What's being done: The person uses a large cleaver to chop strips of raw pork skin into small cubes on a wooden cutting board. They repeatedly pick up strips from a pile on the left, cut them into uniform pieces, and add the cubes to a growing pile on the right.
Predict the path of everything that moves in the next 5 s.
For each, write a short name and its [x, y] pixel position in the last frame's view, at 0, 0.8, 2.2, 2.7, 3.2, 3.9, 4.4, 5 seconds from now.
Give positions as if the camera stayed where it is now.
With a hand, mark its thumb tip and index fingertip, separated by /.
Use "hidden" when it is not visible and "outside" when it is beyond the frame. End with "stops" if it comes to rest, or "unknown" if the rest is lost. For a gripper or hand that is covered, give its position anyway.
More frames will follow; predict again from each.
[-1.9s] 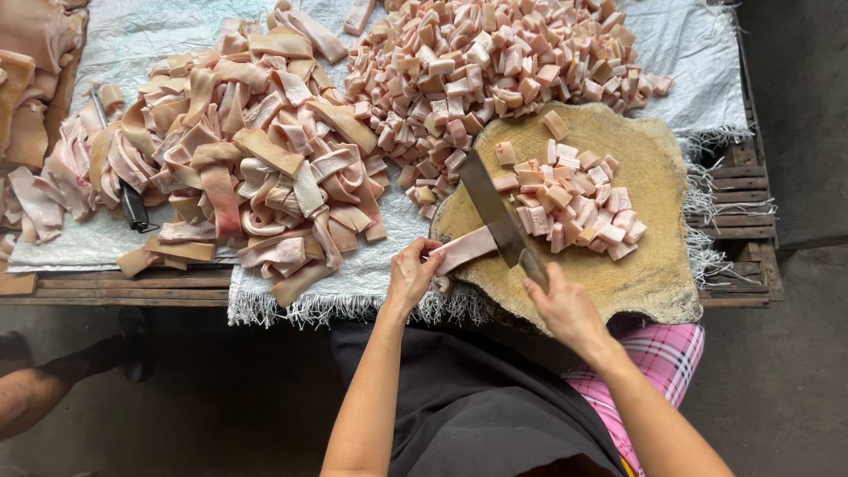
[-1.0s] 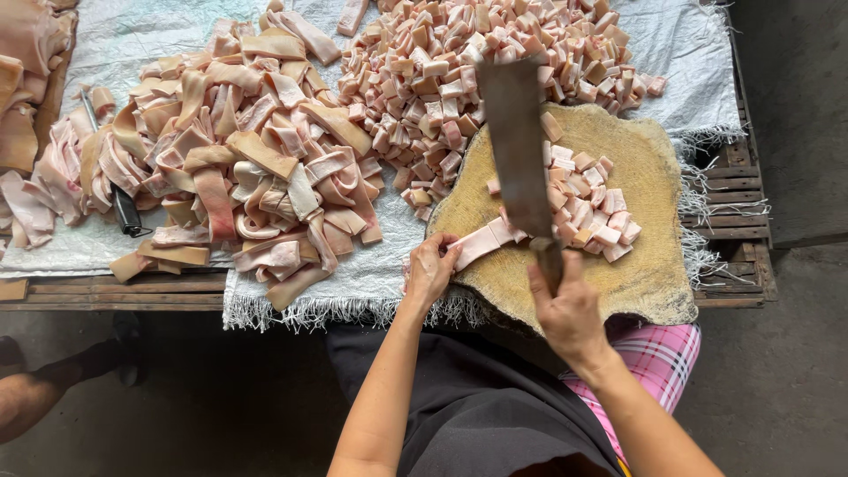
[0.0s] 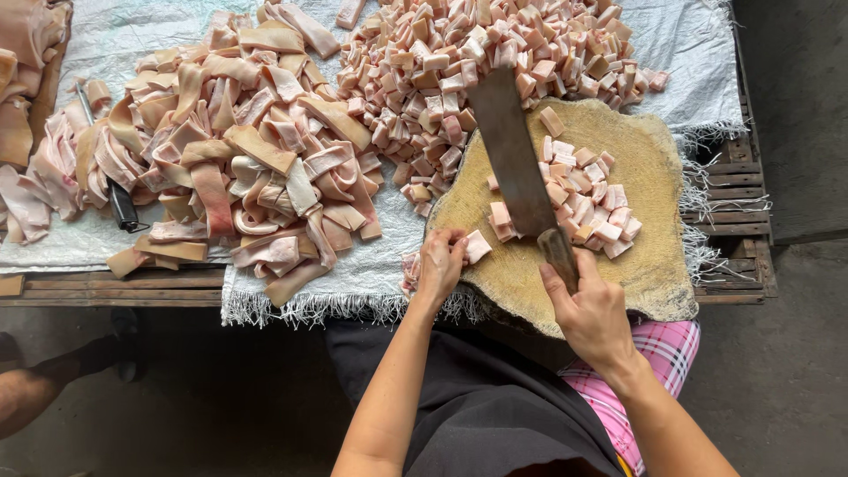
large cleaver: [514, 162] [525, 188] [532, 203] [528, 204] [510, 154] [485, 220] [472, 221] [512, 176]
pink pork skin strip: hidden hidden [475, 246] [489, 234] [471, 245] stops
left hand: [464, 239]/[463, 233] [452, 242]/[448, 221] [469, 228]/[480, 193] [474, 247]/[468, 244] [443, 247]/[442, 242] [455, 244]/[452, 242] [457, 243]/[457, 242] [445, 230]/[444, 219]
right hand: [548, 273]/[561, 265] [554, 283]/[562, 284] [559, 274]/[577, 274] [556, 278]/[573, 279] [533, 266]/[545, 264] [516, 286]/[537, 277] [505, 286]/[525, 278] [543, 273]/[555, 267]

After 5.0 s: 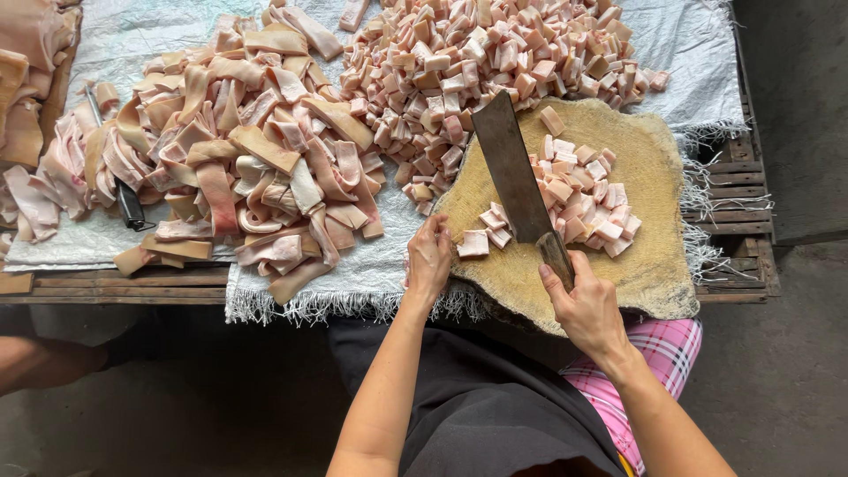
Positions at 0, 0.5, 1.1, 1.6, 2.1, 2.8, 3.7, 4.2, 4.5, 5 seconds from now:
large cleaver: [513, 175] [504, 156] [510, 164] [494, 225] [530, 205] [525, 146] [491, 216] [473, 219] [503, 179] [491, 220]
whitish pork skin strip: [305, 186] [305, 186] [305, 186] [298, 187] [323, 173] [483, 241] [476, 239] [478, 239] hidden hidden
left hand: [447, 229]/[446, 218] [466, 251]/[460, 248] [450, 240]/[444, 222] [312, 202]/[274, 192] [330, 192]/[331, 186] [459, 242]/[455, 241] [459, 240]/[457, 235] [461, 239]/[458, 236] [449, 235]/[444, 223] [344, 196]/[338, 179]
right hand: [545, 270]/[556, 264] [537, 285]/[547, 274] [541, 266]/[551, 265] [536, 296]/[545, 300] [557, 278]/[574, 277] [549, 268]/[565, 264] [528, 286]/[544, 283] [511, 288]/[529, 285] [533, 277]/[546, 270] [534, 294]/[547, 296]

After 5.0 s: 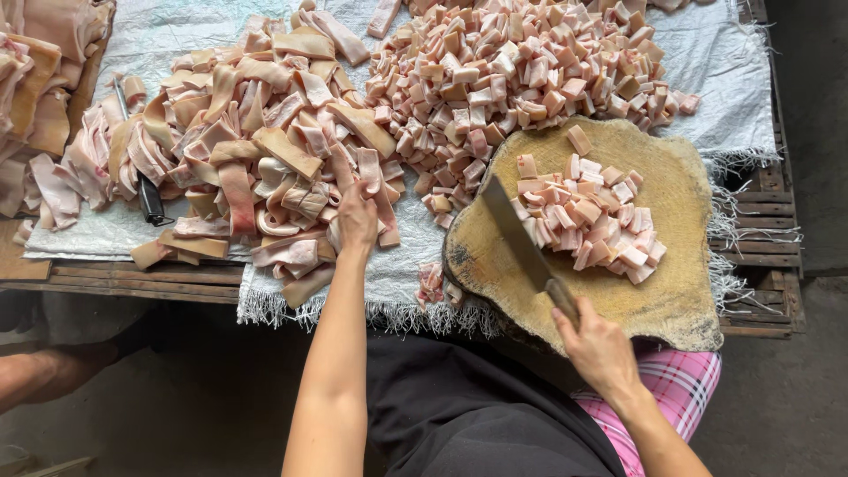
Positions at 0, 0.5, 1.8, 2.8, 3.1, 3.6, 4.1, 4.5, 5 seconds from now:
large cleaver: [518, 236] [554, 228] [562, 222] [555, 149] [512, 216] [515, 184] [496, 226] [560, 214] [513, 227]
long pork skin strip: [344, 170] [359, 178] [489, 257] [483, 254] [479, 259] [486, 257] [480, 259] [497, 252] [495, 252]
small heap of pork skin cubes: [590, 216] [590, 216] [590, 216] [590, 216] [590, 216] [590, 216] [590, 216] [621, 217] [613, 220]
left hand: [368, 201]/[363, 183] [349, 200]/[347, 201] [460, 260]/[452, 255] [449, 261]/[448, 256] [451, 261]/[451, 258] [459, 260]/[457, 255] [457, 262]/[455, 258] [476, 255]/[476, 246] [481, 250]/[477, 245]
right hand: [559, 315]/[571, 317] [580, 303]/[601, 301] [582, 301]/[602, 299] [575, 275]/[587, 270] [546, 292]/[559, 291] [553, 293]/[567, 279] [533, 302]/[554, 295] [589, 289]/[608, 283] [542, 300]/[562, 290]

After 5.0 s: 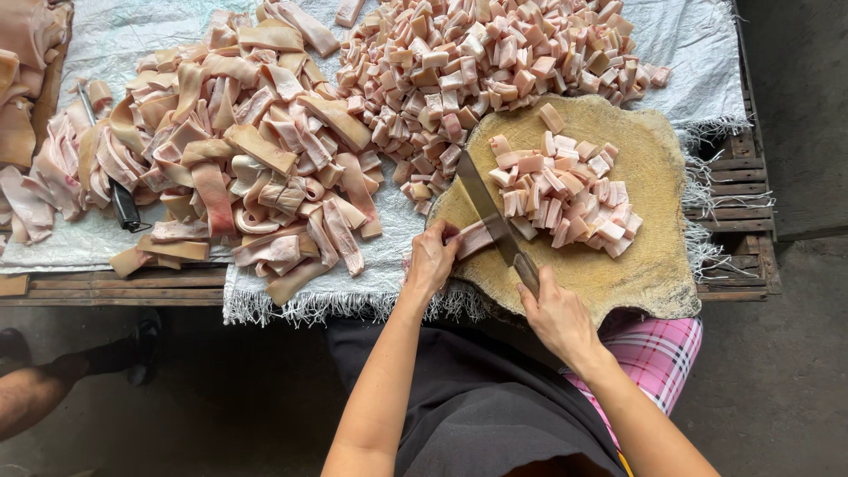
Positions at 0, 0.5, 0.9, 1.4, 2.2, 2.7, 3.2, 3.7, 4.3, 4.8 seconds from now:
large cleaver: [488, 212] [501, 180] [513, 161] [492, 212] [551, 197] [534, 198] [530, 208] [532, 177] [529, 162] [516, 188]
long pork skin strip: [342, 238] [342, 238] [342, 238] [342, 238] [342, 238] [340, 238] [422, 196] [485, 244] stops
small heap of pork skin cubes: [567, 193] [567, 193] [567, 193] [567, 193] [589, 186] [584, 178] stops
left hand: [459, 237]/[454, 233] [465, 235]/[465, 233] [464, 234]/[462, 227] [465, 237]/[461, 231] [336, 244]/[321, 239] [366, 256]/[339, 256] [405, 230]/[407, 223] [449, 251]/[443, 248] [455, 254]/[447, 251] [461, 250]/[453, 247]
right hand: [520, 282]/[539, 271] [531, 281]/[545, 278] [551, 277]/[565, 266] [530, 288]/[540, 283] [588, 266]/[608, 264] [562, 277]/[579, 275] [560, 280]/[581, 277] [559, 269]/[574, 264] [558, 262]/[569, 262] [550, 273]/[562, 266]

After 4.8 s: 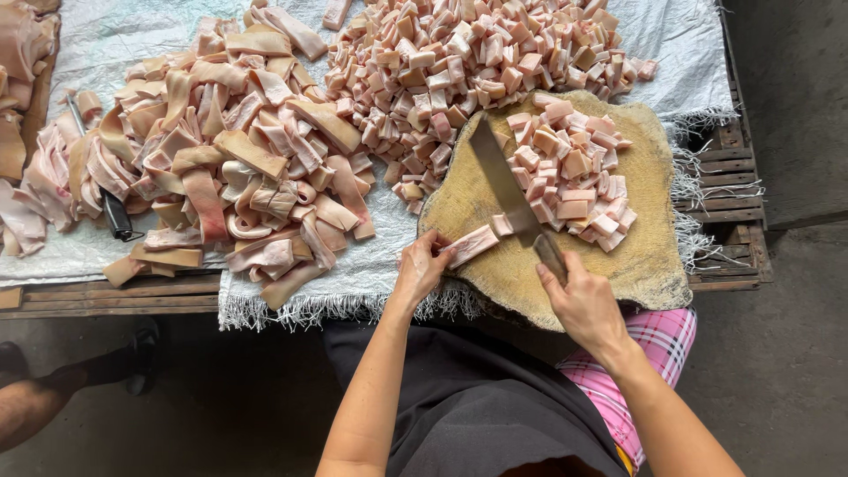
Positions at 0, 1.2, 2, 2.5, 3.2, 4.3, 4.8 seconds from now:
large cleaver: [505, 186] [499, 180] [506, 178] [530, 213] [547, 205] [518, 155] [542, 130]
long pork skin strip: [317, 241] [317, 241] [317, 241] [314, 236] [446, 212] [477, 245] [476, 244]
small heap of pork skin cubes: [571, 171] [571, 171] [571, 171] [564, 173] [593, 170] stops
left hand: [454, 249]/[446, 246] [473, 239]/[472, 237] [431, 242]/[426, 229] [333, 245]/[310, 244] [438, 254]/[442, 224] [447, 260]/[440, 253] [451, 258]/[443, 251]
right hand: [541, 268]/[553, 261] [539, 279]/[550, 277] [539, 274]/[546, 278] [563, 285]/[575, 284] [574, 275]/[593, 271] [544, 265]/[561, 260] [560, 258]/[572, 252]

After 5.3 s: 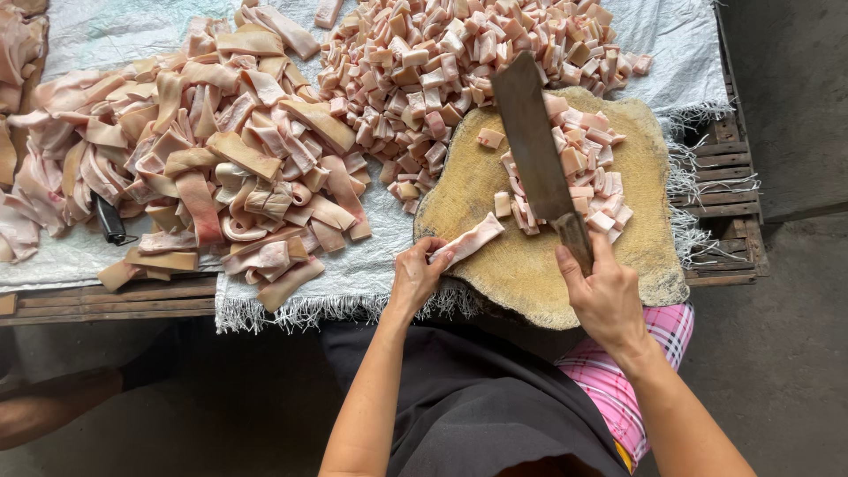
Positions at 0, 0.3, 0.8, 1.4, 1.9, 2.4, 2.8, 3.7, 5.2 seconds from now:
large cleaver: [534, 146] [490, 207] [492, 173] [552, 114] [510, 168] [492, 194] [466, 215] [473, 219] [517, 138]
wide pork skin strip: [331, 213] [331, 213] [331, 213] [331, 213] [331, 213] [331, 213] [331, 213] [335, 213] [469, 247]
left hand: [449, 251]/[444, 245] [451, 246]/[444, 241] [461, 243]/[452, 239] [466, 239]/[459, 236] [467, 240]/[462, 237] [467, 238]/[462, 239] [457, 236]/[451, 228] [355, 225]/[324, 215] [445, 255]/[436, 253]
right hand: [560, 254]/[573, 251] [524, 277]/[540, 278] [527, 273]/[544, 267] [558, 262]/[571, 257] [544, 266]/[558, 263] [528, 273]/[541, 273] [505, 286]/[525, 279] [517, 285]/[525, 284] [538, 263]/[553, 261]

